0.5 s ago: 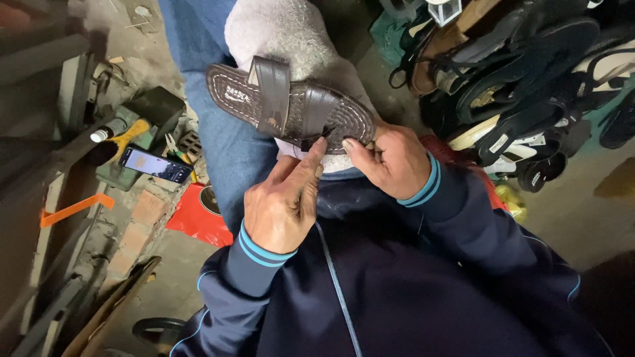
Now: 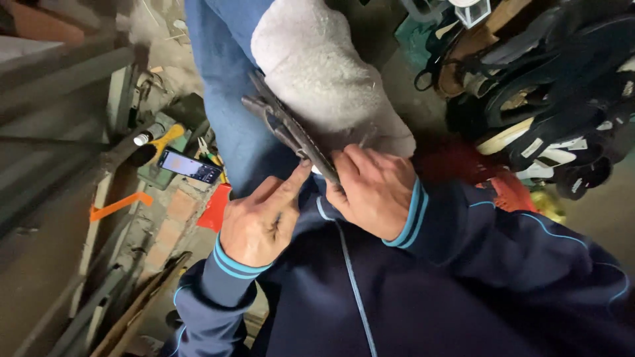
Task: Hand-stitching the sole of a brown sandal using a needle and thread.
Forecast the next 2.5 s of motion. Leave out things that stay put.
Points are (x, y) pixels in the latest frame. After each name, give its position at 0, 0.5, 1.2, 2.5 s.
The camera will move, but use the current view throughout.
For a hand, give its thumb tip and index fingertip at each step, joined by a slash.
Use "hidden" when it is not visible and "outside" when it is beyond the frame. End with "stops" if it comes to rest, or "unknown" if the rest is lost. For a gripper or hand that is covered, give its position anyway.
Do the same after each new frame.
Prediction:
brown leather sandal: (293, 132) (280, 122) (280, 123) (287, 133)
left hand: (288, 194)/(308, 167) (287, 175)/(310, 148) (289, 177)/(308, 151) (300, 177)/(309, 155)
right hand: (331, 173)/(336, 161) (329, 162)/(333, 150) (319, 161)/(331, 149) (321, 168)/(330, 153)

